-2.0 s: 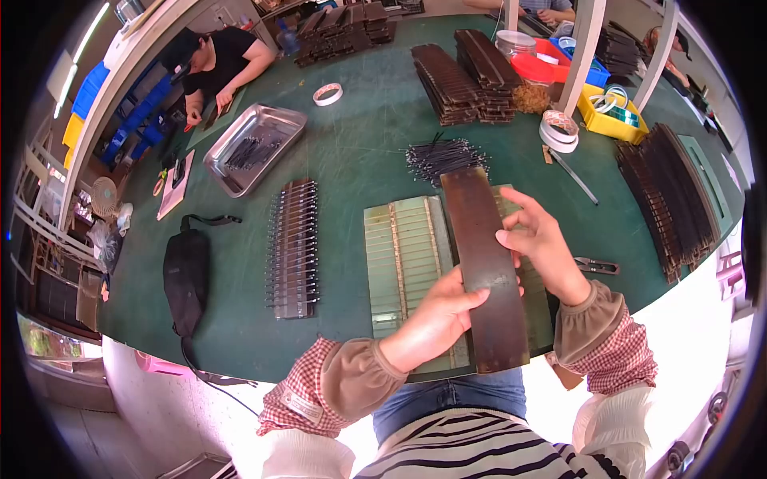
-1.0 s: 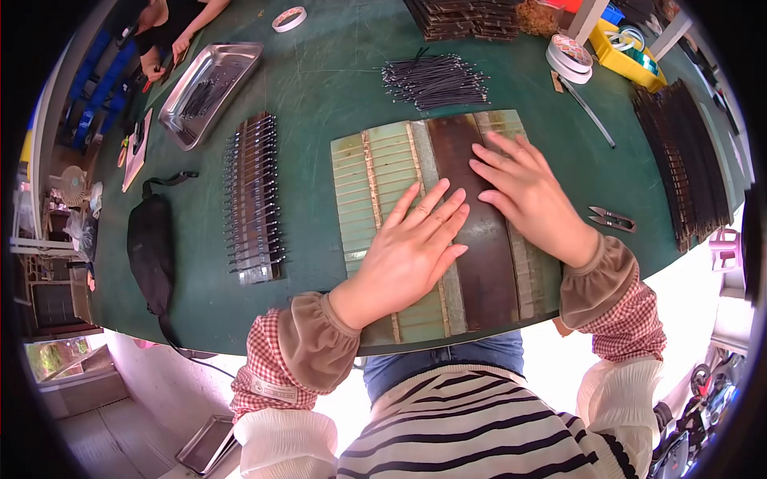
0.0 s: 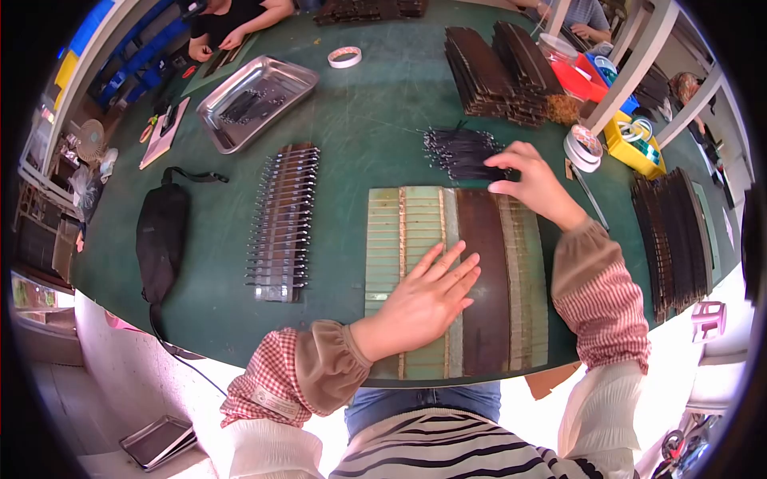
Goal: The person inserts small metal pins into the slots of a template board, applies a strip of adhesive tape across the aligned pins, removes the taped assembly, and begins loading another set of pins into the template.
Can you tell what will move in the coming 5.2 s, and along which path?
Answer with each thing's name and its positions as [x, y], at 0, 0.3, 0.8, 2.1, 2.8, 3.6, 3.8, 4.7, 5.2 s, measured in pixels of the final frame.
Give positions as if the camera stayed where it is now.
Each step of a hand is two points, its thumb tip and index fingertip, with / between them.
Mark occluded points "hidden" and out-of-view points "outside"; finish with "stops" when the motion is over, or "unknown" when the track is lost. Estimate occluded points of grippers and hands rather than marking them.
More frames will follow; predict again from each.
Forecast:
bunch of thin black pins: hidden [471, 148] [472, 149] [529, 146] [580, 214] [520, 280] [525, 297] [508, 349] [508, 350]
left hand: [466, 303]/[475, 270] [467, 307]/[474, 272] [466, 306]/[474, 272] [463, 309]/[471, 284] [460, 305]/[469, 289] [479, 289]/[480, 287] [458, 314]/[458, 312] [443, 387]/[458, 361] [442, 387]/[457, 360]
right hand: [495, 190]/[492, 166] [473, 173]/[475, 157] [477, 153]/[472, 143] [517, 147]/[522, 148] [571, 209]/[564, 207] [505, 297]/[495, 292] [508, 313]/[500, 306] [502, 357]/[498, 340] [501, 359]/[497, 342]

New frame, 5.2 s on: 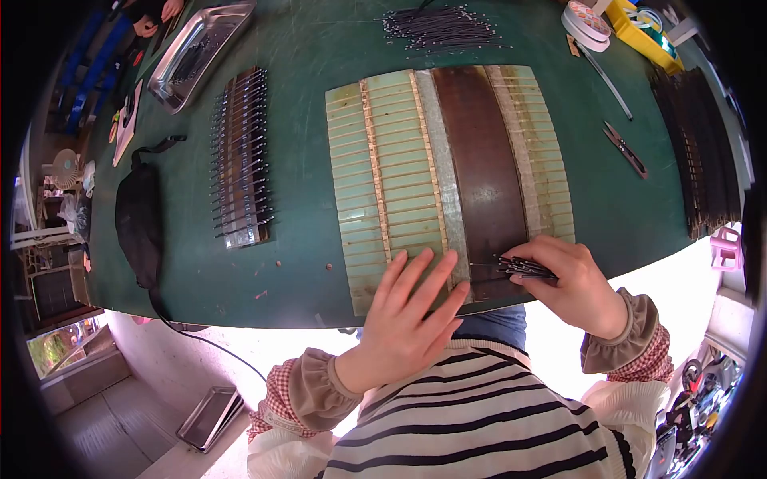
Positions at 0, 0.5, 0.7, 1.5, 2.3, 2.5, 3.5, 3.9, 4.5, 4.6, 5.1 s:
bunch of thin black pins: [527, 267] [553, 250] [522, 275] [529, 250] [528, 244] [526, 270] [528, 234] [548, 217] [527, 226] [523, 225] [514, 235]
left hand: [448, 319]/[463, 284] [447, 307]/[449, 266] [477, 286]/[474, 275] [432, 292]/[438, 278] [448, 306]/[456, 269] [461, 281]/[467, 263] [435, 288]/[441, 264] [449, 293]/[457, 260] [445, 260]/[450, 253] [430, 260]/[436, 250] [450, 283]/[458, 254]
right hand: [520, 280]/[513, 258] [538, 271]/[532, 245] [515, 296]/[507, 278] [515, 270]/[509, 249] [519, 260]/[521, 240] [518, 288]/[508, 267] [514, 256]/[510, 235] [534, 238]/[534, 222] [514, 244]/[516, 225] [513, 242]/[514, 223] [505, 247]/[502, 225]

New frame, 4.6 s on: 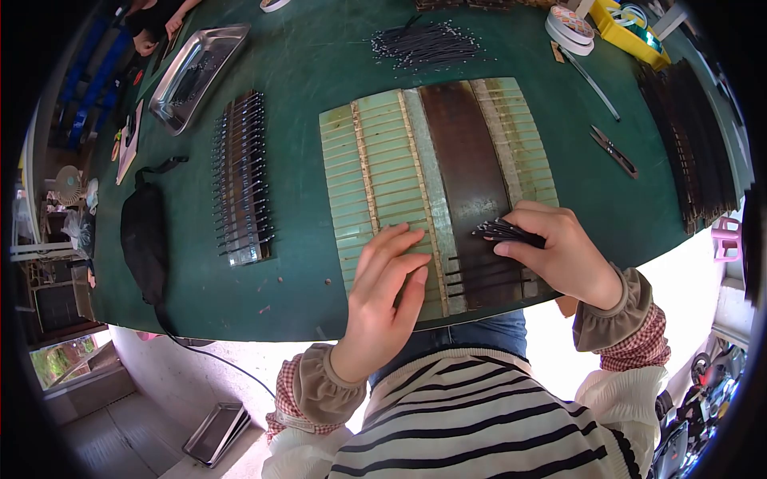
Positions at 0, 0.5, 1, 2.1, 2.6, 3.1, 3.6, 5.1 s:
bunch of thin black pins: [511, 234] [503, 244] [508, 248] [509, 222] [511, 225] [501, 213] [517, 217] [510, 190]
left hand: [422, 272]/[427, 262] [443, 293]/[448, 264] [463, 276]/[463, 252] [444, 291]/[450, 252] [456, 257]/[454, 250] [426, 265]/[428, 240] [456, 263]/[452, 229] [424, 233]/[426, 222]
right hand: [501, 251]/[502, 232] [494, 256]/[490, 235] [500, 269]/[500, 250] [504, 234]/[508, 216] [498, 242]/[500, 230] [492, 227]/[494, 211] [506, 234]/[503, 219] [499, 209]/[501, 197]

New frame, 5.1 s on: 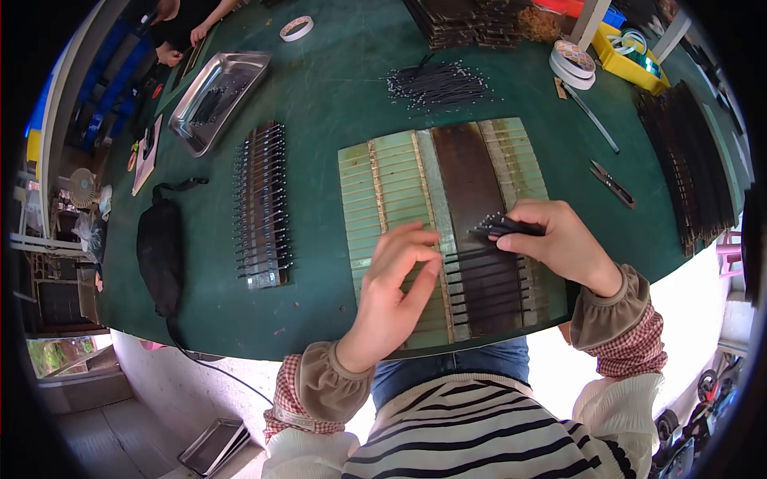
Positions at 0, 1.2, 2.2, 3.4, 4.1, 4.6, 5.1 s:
bunch of thin black pins: [512, 228] [504, 215] [497, 220] [493, 209] [504, 199] [487, 198] [502, 202]
left hand: [433, 266]/[435, 257] [421, 256]/[424, 249] [449, 247]/[451, 233] [441, 267]/[448, 234] [427, 235]/[424, 229] [433, 248]/[440, 223] [448, 227]/[452, 214]
right hand: [501, 245]/[504, 234] [495, 232]/[495, 217] [497, 239]/[489, 227] [490, 217]/[495, 204] [489, 219]/[492, 208] [478, 211]/[484, 197] [488, 216]/[488, 204]

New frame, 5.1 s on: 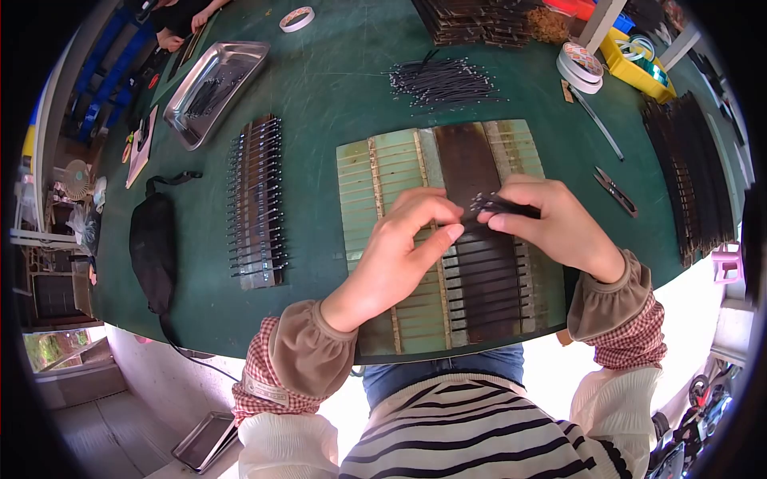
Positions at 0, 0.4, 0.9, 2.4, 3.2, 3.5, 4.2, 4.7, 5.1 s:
bunch of thin black pins: [507, 208] [494, 187] [490, 188] [492, 186] [487, 187] [502, 179] [496, 167] [499, 170] [492, 175]
left hand: [450, 232]/[454, 218] [417, 231]/[422, 216] [422, 236]/[429, 211] [453, 214]/[453, 210] [429, 235]/[442, 207] [447, 213]/[449, 194] [414, 211]/[422, 196] [420, 215]/[431, 186] [422, 222]/[440, 199]
right hand: [492, 223]/[492, 210] [481, 206]/[480, 194] [480, 206]/[481, 190] [474, 207]/[480, 200] [484, 197]/[489, 182] [490, 196]/[489, 188] [486, 182]/[486, 171] stops

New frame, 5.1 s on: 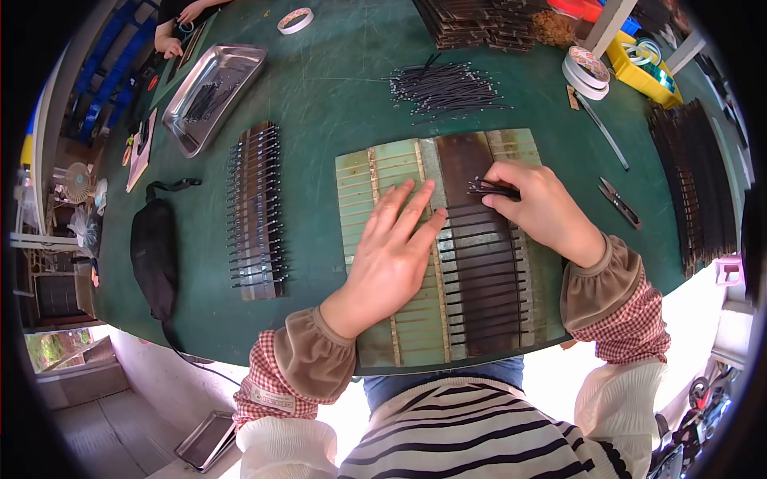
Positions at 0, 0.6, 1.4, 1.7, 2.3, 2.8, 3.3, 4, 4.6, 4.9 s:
bunch of thin black pins: [495, 188] [492, 184] [508, 168] [503, 169] [514, 160] [493, 169] [502, 162] [485, 170] [492, 150] [483, 153]
left hand: [422, 237]/[441, 213] [455, 206]/[455, 206] [408, 216]/[416, 201] [416, 218]/[426, 193] [421, 226]/[433, 197] [446, 197]/[446, 193] [424, 198]/[427, 190] [416, 220]/[435, 194] [411, 184]/[412, 177] [407, 192]/[415, 179]
right hand: [487, 201]/[492, 186] [479, 201]/[474, 201] [496, 189]/[485, 178] [494, 189]/[484, 177] [505, 173]/[498, 153] [476, 188]/[480, 188] [483, 177]/[479, 170] [481, 183]/[487, 169] [479, 166]/[479, 157] [470, 167]/[468, 155]

